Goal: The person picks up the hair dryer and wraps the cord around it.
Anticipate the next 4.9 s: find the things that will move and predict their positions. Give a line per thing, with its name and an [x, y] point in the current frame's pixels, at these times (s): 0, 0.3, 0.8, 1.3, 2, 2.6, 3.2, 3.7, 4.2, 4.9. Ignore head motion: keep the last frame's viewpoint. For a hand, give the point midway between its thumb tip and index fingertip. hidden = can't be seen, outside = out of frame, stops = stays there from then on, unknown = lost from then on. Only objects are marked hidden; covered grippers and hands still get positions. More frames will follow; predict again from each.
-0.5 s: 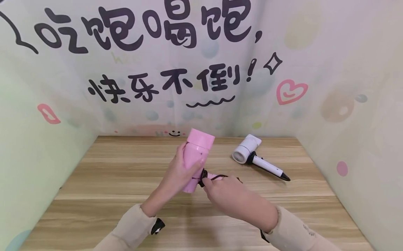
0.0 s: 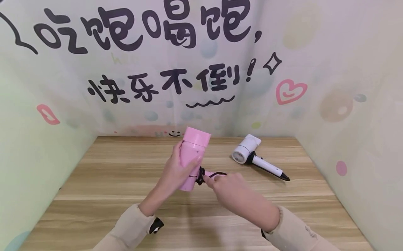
pink hair dryer with black cord: [195, 165] [194, 166] [193, 168] [195, 167] [191, 161] [188, 159] [191, 162] [194, 168] [196, 172] [200, 175]
left hand: [192, 148] [192, 148] [192, 148] [195, 148] [182, 142] [179, 141] [184, 144] [190, 148] [194, 153] [199, 156]
right hand: [211, 183] [214, 179] [215, 177] [205, 182] [202, 183] [201, 180] [201, 174] [208, 182] [214, 176] [221, 171]

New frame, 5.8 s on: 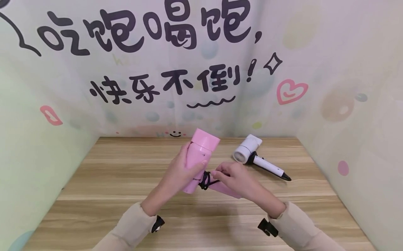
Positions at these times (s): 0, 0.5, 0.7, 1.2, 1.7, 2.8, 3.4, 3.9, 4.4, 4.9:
pink hair dryer with black cord: [200, 168] [200, 166] [197, 162] [192, 159] [194, 161] [204, 170] [202, 174] [203, 180] [203, 176] [206, 177]
left hand: [198, 151] [198, 148] [192, 144] [186, 142] [186, 143] [199, 150] [198, 153] [202, 161] stops
right hand: [213, 177] [208, 179] [207, 183] [203, 191] [204, 188] unknown

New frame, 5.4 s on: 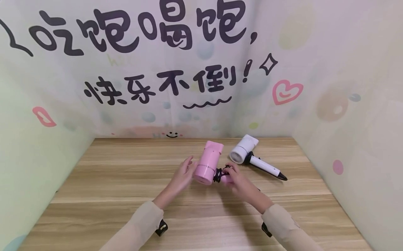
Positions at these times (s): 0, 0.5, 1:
pink hair dryer with black cord: [211, 168] [216, 159] [218, 156]
right hand: [223, 177] [223, 167] [224, 165]

